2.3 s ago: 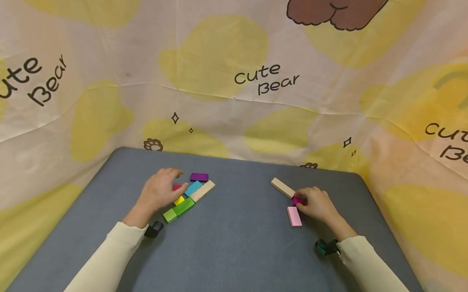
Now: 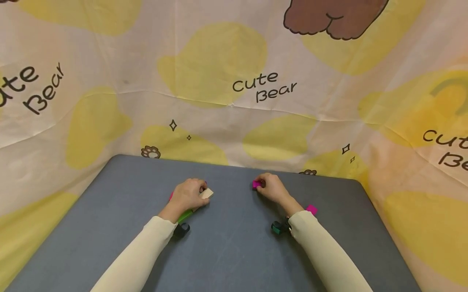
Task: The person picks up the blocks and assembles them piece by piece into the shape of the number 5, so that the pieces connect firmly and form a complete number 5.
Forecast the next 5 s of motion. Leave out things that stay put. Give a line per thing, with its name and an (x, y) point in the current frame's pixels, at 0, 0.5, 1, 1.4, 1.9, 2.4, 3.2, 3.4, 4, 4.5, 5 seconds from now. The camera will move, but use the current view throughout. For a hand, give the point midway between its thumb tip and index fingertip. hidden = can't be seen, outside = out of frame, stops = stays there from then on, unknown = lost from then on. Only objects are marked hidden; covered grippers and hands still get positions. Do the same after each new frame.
long natural wood block: (205, 195) (210, 194) (225, 188) (233, 184) (240, 184) stops
left hand: (205, 195) (210, 195) (225, 188) (234, 185) (241, 186) (244, 185) (244, 183) (238, 182) (213, 183) (204, 185) (203, 186)

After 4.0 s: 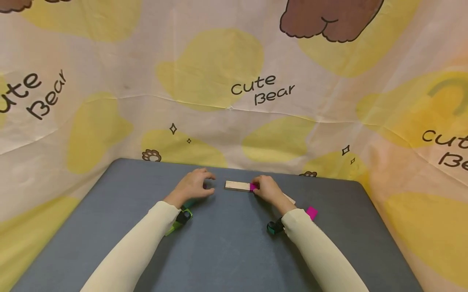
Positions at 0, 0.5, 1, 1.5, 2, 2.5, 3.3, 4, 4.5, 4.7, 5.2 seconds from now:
purple block: (198, 187) (200, 186) (200, 186) (202, 185) (209, 182) (217, 184) (217, 188) (215, 189) (217, 187) stops
left hand: (212, 185) (204, 187) (203, 188) (204, 187) (210, 183) (216, 186) (215, 189) (214, 192) (216, 189) stops

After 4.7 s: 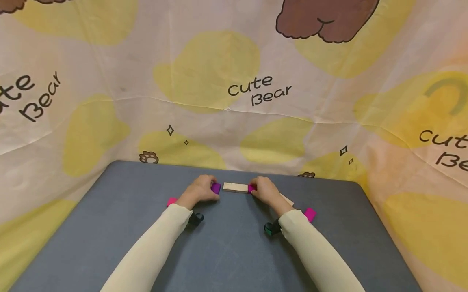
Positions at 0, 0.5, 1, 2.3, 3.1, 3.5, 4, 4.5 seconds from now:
light blue block: (190, 202) (190, 202) (190, 202) (190, 202) (191, 199) (193, 198) (202, 199) (210, 201)
left hand: (215, 190) (217, 190) (219, 189) (202, 198) (193, 199) (194, 199) (202, 199) (210, 203)

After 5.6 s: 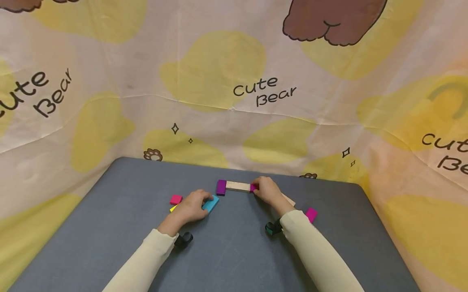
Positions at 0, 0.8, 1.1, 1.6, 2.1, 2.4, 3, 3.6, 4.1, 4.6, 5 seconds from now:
light blue block: (211, 204) (217, 203) stops
long natural wood block: (290, 200) (290, 200) (290, 200) (290, 200) (290, 200) (290, 200) (290, 200) (280, 198) (281, 198) (279, 200) (268, 202)
right hand: (250, 188) (250, 188) (250, 188) (250, 188) (249, 187) (254, 187) (273, 190) (279, 200) (280, 200) (280, 202) (270, 205)

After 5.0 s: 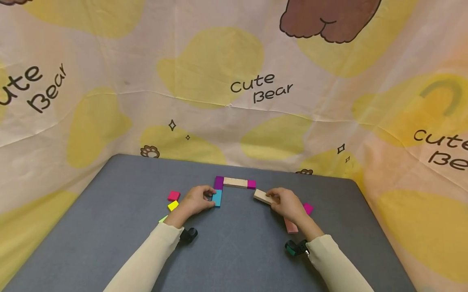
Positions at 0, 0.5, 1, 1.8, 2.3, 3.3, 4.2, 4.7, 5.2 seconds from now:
long natural wood block: (265, 198) (246, 204) (237, 209) stops
right hand: (267, 201) (249, 206) (238, 210) (234, 211) (234, 211) (235, 208) (263, 215) (279, 222) (284, 224)

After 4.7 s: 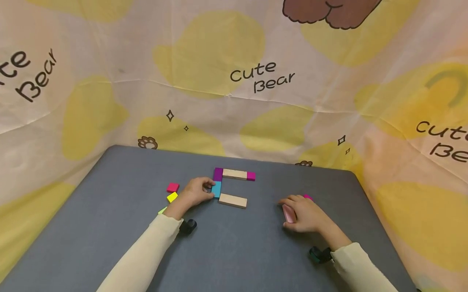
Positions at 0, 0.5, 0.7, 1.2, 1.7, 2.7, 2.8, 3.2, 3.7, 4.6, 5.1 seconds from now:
light pink block: (289, 213) (289, 214) (289, 214) (286, 213) (271, 210) (251, 212) stops
right hand: (278, 214) (283, 216) (285, 214) (281, 213) (266, 211) (246, 213) (246, 213) (244, 212) (244, 213) (263, 199) (283, 195)

